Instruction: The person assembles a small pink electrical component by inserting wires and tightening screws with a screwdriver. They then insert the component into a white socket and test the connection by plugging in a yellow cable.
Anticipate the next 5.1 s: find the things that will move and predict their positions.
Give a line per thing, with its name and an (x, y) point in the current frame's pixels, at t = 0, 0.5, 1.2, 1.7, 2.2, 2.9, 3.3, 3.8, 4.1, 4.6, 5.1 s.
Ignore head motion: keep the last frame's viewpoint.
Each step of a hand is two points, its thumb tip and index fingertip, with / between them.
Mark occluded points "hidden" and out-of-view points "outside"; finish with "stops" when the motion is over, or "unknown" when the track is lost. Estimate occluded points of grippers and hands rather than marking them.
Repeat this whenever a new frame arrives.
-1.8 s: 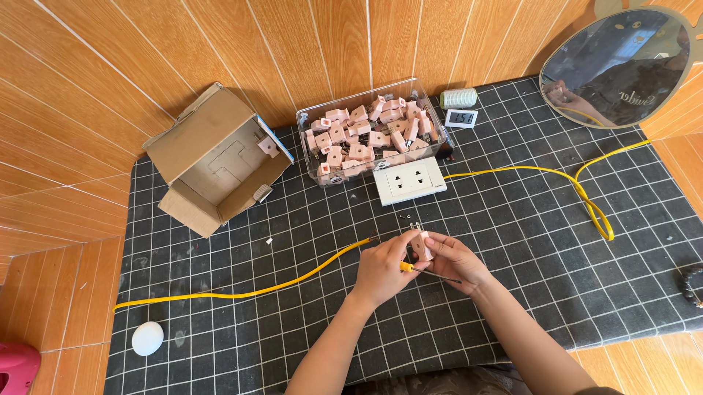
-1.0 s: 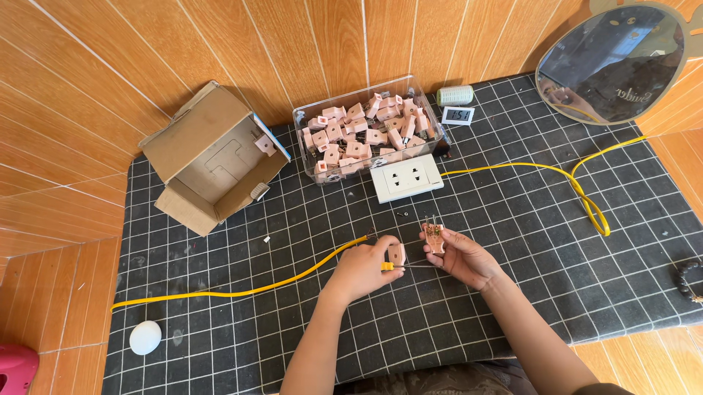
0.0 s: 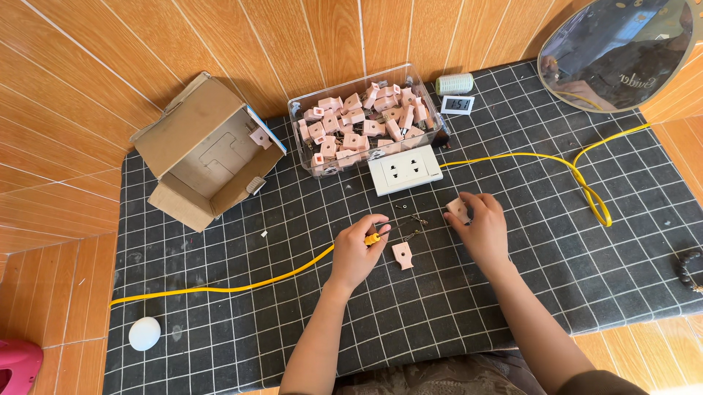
yellow-handled screwdriver: (376, 237) (375, 239) (376, 225) stops
small metal plug prong: (421, 222) (419, 221) (430, 192) (430, 194) (430, 195) (431, 201) stops
left hand: (386, 229)/(387, 221) (385, 230)/(386, 221) (379, 230)/(372, 216) (377, 226)/(377, 217) (377, 226)/(377, 215) (379, 228)/(380, 220) (378, 228)/(379, 221) (374, 227)/(380, 218) (371, 224)/(378, 228) (381, 225)/(379, 214) (375, 227)/(377, 215)
right hand: (448, 214)/(462, 196) (424, 225)/(424, 220) (434, 196)/(428, 190) (437, 196)/(432, 190) (436, 197)/(429, 193) (434, 200)/(427, 195) (433, 202)/(427, 198) (427, 204)/(424, 203) stops

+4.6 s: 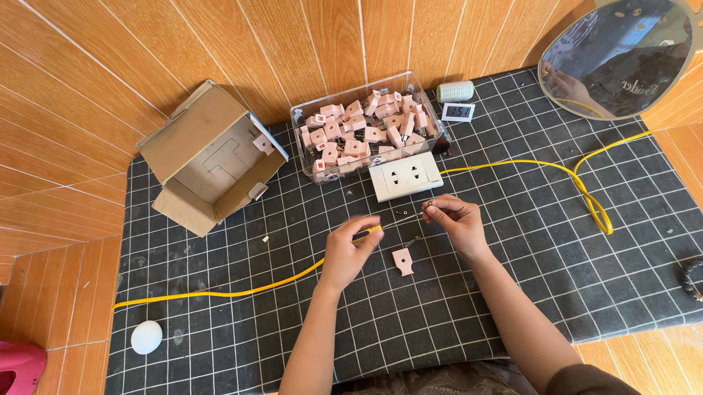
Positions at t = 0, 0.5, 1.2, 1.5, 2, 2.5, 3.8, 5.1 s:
small metal plug prong: (413, 240) (413, 240) (413, 240) (413, 240) (413, 240) (413, 240) (413, 240) (414, 210)
left hand: (382, 229)/(380, 218) (375, 231)/(377, 219) (376, 230)/(376, 215) (367, 220)/(374, 229) (378, 229)/(378, 220) (375, 225)/(376, 223) (364, 219)/(368, 218) (369, 223)/(372, 221)
right hand: (427, 208)/(425, 207) (427, 207)/(424, 205) (427, 207)/(423, 205) (426, 207)/(424, 206) (427, 205)/(424, 204) (427, 206)/(424, 204) (428, 234)/(422, 225) (418, 211)/(417, 205)

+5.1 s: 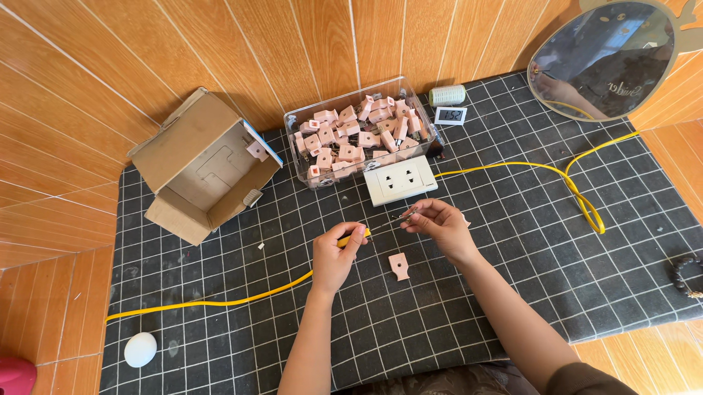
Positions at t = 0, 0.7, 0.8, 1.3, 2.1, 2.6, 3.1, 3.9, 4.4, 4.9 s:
small metal plug prong: (408, 215) (422, 211) stops
left hand: (363, 228)/(367, 227) (369, 233)/(368, 224) (372, 234)/(370, 224) (375, 237)/(374, 227) (376, 238)/(376, 228) (372, 233)/(379, 228) (371, 234)/(376, 226) (380, 238)/(379, 224) (375, 235)/(376, 224) (372, 230)/(374, 226)
right hand: (412, 215)/(411, 210) (428, 208)/(421, 200) (428, 209)/(420, 200) (433, 209)/(426, 205) (425, 213)/(424, 211) stops

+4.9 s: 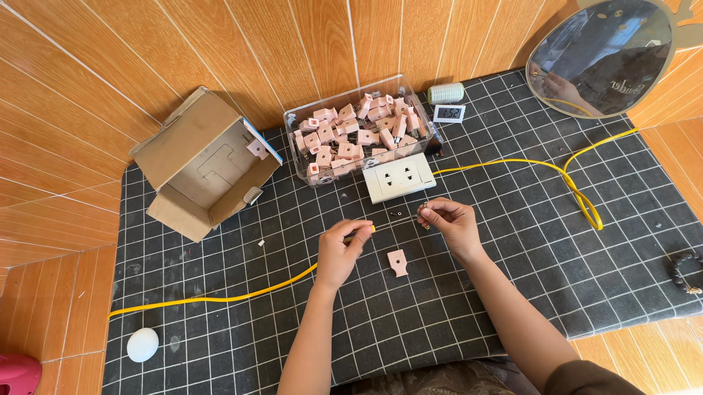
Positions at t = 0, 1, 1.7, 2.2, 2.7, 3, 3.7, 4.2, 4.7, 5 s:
yellow-handled screwdriver: (371, 228) (370, 233) (369, 233) (336, 216) (317, 221) stops
small metal plug prong: (422, 213) (421, 213) (420, 213) (421, 212) (421, 212) (420, 211) (419, 215) (407, 229) stops
yellow cable: (242, 296) (242, 296) (242, 296) (242, 296) (242, 296) (242, 296) (239, 292) (252, 290) stops
left hand: (370, 228)/(373, 224) (367, 225)/(371, 232) (366, 226)/(368, 231) (338, 219)/(335, 210) (320, 226)/(316, 219) (329, 227)/(326, 218) (363, 243)/(365, 240) (389, 243)/(393, 240) (390, 247)/(396, 244) (390, 248)/(398, 245)
right hand: (422, 209)/(421, 208) (420, 210)/(419, 208) (419, 211)/(418, 211) (421, 208)/(420, 205) (422, 208)/(419, 204) (421, 208)/(420, 204) (421, 211)/(418, 208) (412, 224)/(407, 222) (409, 227)/(404, 224) (406, 225)/(401, 225)

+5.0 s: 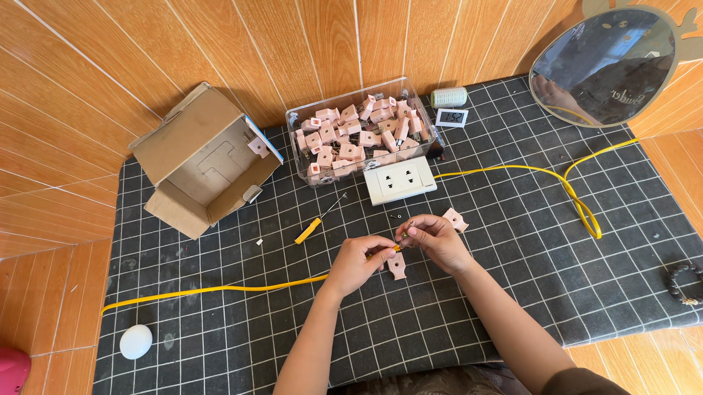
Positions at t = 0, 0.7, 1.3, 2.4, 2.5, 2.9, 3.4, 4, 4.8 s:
yellow-handled screwdriver: (317, 221) (318, 221) (360, 228) (367, 236) stops
small metal plug prong: (405, 232) (408, 228) (419, 218) (414, 221) stops
left hand: (391, 251)/(398, 248) (323, 231)/(319, 215) (361, 237)/(358, 225) (366, 240)/(367, 239) (367, 242)/(369, 240) (365, 238)/(365, 234) (362, 236)/(366, 225) (366, 237)/(366, 229) (364, 238)/(366, 234)
right hand: (406, 228)/(402, 228) (408, 221)/(403, 221) (422, 212)/(416, 210) (416, 215)/(413, 213) stops

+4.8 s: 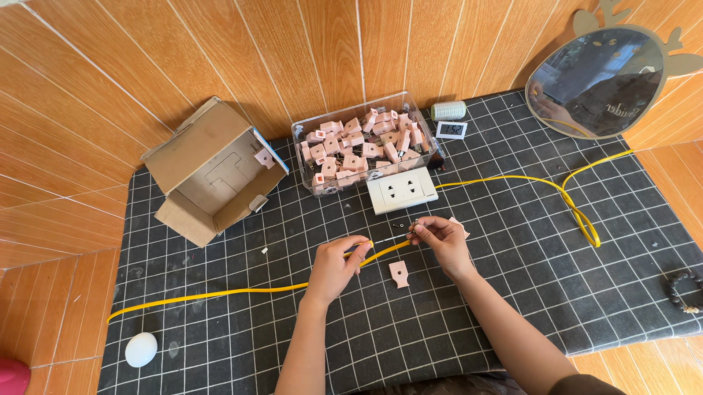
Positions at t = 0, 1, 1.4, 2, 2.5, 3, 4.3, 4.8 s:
yellow-handled screwdriver: (369, 244) (383, 254) (385, 258) (390, 262) (380, 255) (378, 252) (388, 254) (388, 255)
small metal plug prong: hidden hidden hidden hidden (427, 236) (422, 235) (421, 222) (419, 228)
small metal plug prong: (414, 229) (418, 230) (419, 230) (421, 226) (408, 211) (404, 209) (413, 212) (411, 213)
left hand: (367, 246)/(369, 242) (388, 259)/(388, 251) (386, 258)/(392, 248) (391, 256)/(403, 246) (387, 248)/(395, 234) (387, 248)/(392, 231) (390, 254)/(395, 240) (390, 256)/(394, 241)
right hand: (415, 225)/(413, 223) (421, 222)/(416, 222) (423, 220)/(416, 218) (425, 219)/(414, 216) (431, 217)/(427, 211) (422, 236)/(426, 234) (425, 221)/(421, 216) (423, 224)/(420, 219)

